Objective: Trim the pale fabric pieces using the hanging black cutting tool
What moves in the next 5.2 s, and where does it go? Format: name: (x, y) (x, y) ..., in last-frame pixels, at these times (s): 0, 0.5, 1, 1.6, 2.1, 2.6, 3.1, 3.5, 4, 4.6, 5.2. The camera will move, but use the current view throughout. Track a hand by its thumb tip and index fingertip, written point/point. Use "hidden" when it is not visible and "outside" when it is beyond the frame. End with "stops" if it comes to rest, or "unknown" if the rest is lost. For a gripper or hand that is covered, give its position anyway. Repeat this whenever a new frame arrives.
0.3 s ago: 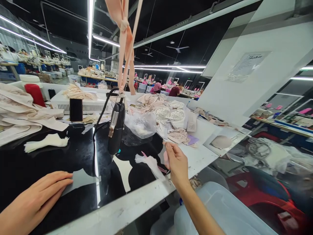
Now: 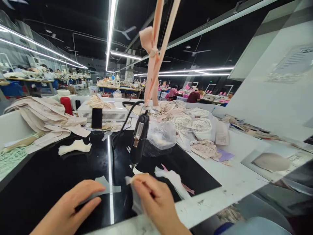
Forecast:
sheer pale fabric piece: (135, 195) (105, 195) (96, 171) (95, 167) (95, 166) (95, 165) (95, 164) (95, 162) (96, 167) (93, 180) (97, 174)
left hand: (98, 200)/(105, 191) (104, 187)/(103, 191) (89, 165)/(86, 172) (86, 161)/(83, 169) (85, 158)/(80, 173) (85, 158)/(83, 168) (86, 160)/(83, 166) (85, 160)/(81, 167) (84, 160)/(82, 165) (89, 176)/(90, 179) (95, 177)/(94, 175)
right hand: (135, 180)/(130, 186) (101, 178)/(96, 180) (102, 171)/(105, 180) (105, 163)/(111, 172) (107, 162)/(114, 174) (105, 164)/(111, 174) (104, 164)/(110, 170) (106, 162)/(111, 169) (107, 171)/(109, 177) (94, 187)/(92, 168) (91, 166)/(93, 171)

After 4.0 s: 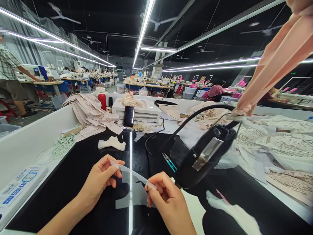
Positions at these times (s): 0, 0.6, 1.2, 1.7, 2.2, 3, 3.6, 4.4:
sheer pale fabric piece: (133, 174) (132, 189) (138, 185) (132, 194) (136, 195) (136, 195) (136, 196) (138, 193)
left hand: (122, 163)/(119, 167) (128, 183)/(128, 187) (137, 188)/(134, 184) (138, 184)/(135, 190) (138, 186)/(136, 192) (129, 191)/(127, 198) (128, 192)/(126, 198) (138, 201)/(141, 195)
right hand: (146, 182)/(148, 190) (132, 197)/(130, 174) (135, 176)/(132, 179) (157, 182)/(155, 169) (143, 190)/(141, 196) stops

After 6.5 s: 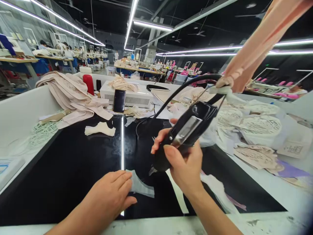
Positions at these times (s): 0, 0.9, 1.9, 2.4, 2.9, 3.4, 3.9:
black electric cutting tool: (184, 134) (164, 136) (156, 133) (181, 143) (205, 158) stops
sheer pale fabric piece: (137, 185) (138, 185) (137, 185) (136, 184) (139, 187) (136, 189) (129, 179)
left hand: (138, 199)/(133, 184) (137, 198)/(132, 183) (136, 198)/(131, 183) (136, 203)/(134, 186) (136, 199)/(137, 188) (150, 194)/(148, 196) (142, 197)/(148, 197)
right hand: (162, 143)/(172, 123) (143, 137)/(155, 131) (137, 135)/(147, 129) (163, 148)/(169, 136) (191, 175)/(189, 155) (192, 175)/(189, 158) (192, 174)/(191, 157)

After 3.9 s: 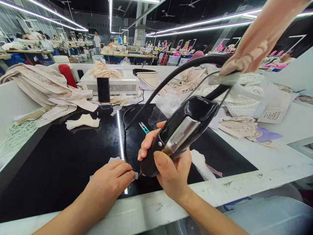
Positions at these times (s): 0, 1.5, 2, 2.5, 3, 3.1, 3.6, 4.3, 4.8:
black electric cutting tool: (178, 135) (165, 131) (118, 123) (112, 124) (107, 126) stops
sheer pale fabric piece: (117, 164) (123, 169) (116, 173) (114, 172) (111, 173) (111, 173) (110, 174) stops
left hand: (130, 178)/(136, 177) (119, 176)/(124, 170) (93, 183)/(98, 172) (93, 176)/(96, 178) (96, 175)/(98, 170) (95, 175)/(97, 171) (91, 188)/(100, 178) (91, 188)/(99, 179) (81, 181)/(92, 176)
right hand: (155, 149)/(161, 134) (140, 145)/(151, 125) (94, 140)/(111, 122) (84, 144)/(104, 124) (77, 145)/(99, 124) (77, 145)/(99, 125) (78, 146)/(101, 121) (80, 144)/(99, 122) (80, 146)/(99, 125)

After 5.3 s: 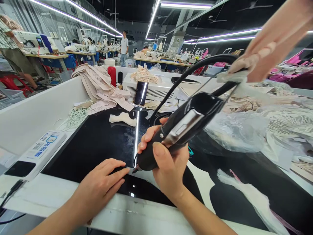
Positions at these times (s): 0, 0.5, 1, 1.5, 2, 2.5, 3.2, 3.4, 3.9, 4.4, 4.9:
black electric cutting tool: (179, 131) (205, 142) (197, 132) (175, 129) (175, 131) (181, 135) (179, 144) (177, 144) (203, 129) (199, 126) (193, 132)
sheer pale fabric piece: (145, 176) (141, 170) (141, 172) (141, 173) (143, 173) (141, 176) (135, 181) (136, 181) (141, 160) (142, 166) (139, 168)
left hand: (121, 178)/(130, 170) (120, 184)/(129, 179) (129, 180)/(140, 163) (129, 190)/(139, 162) (133, 196)/(142, 161) (132, 196)/(141, 162) (133, 194)/(143, 163) (134, 197)/(144, 161) (120, 148)/(128, 146) (136, 164)/(143, 160) (138, 190)/(149, 163)
right hand: (149, 141)/(162, 127) (176, 151)/(184, 134) (168, 139)/(178, 131) (149, 136)/(161, 130) (154, 137)/(163, 128) (155, 143)/(162, 132) (152, 154)/(159, 141) (151, 152)/(158, 136) (172, 134)/(184, 129) (170, 132)/(181, 128) (164, 138)/(177, 133)

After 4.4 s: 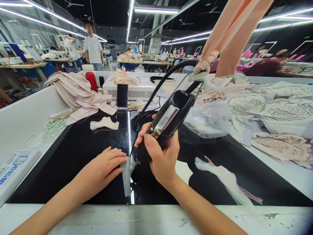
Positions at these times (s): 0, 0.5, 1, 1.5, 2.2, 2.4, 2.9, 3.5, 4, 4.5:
black electric cutting tool: (165, 123) (162, 129) (160, 135) (164, 143) (178, 131) (182, 124) (163, 138) (164, 130) (164, 134) (157, 142)
sheer pale fabric piece: (128, 169) (126, 171) (125, 172) (125, 175) (130, 168) (131, 173) (125, 184) (129, 175) (128, 173) (126, 180)
left hand: (122, 169)/(129, 162) (127, 195)/(136, 165) (128, 195)/(137, 165) (128, 195)/(138, 166) (120, 196)/(128, 181) (122, 186)/(131, 186) (125, 190)/(134, 178) (123, 183)/(133, 172) (122, 189)/(133, 174) (123, 190)/(133, 174)
right hand: (142, 132)/(153, 127) (138, 139)/(150, 132) (135, 146)/(146, 133) (142, 158)/(150, 140) (155, 138)/(164, 132) (157, 131)/(168, 125) (134, 151)/(148, 138) (140, 141)/(153, 135) (138, 144)/(151, 137) (130, 154)/(143, 141)

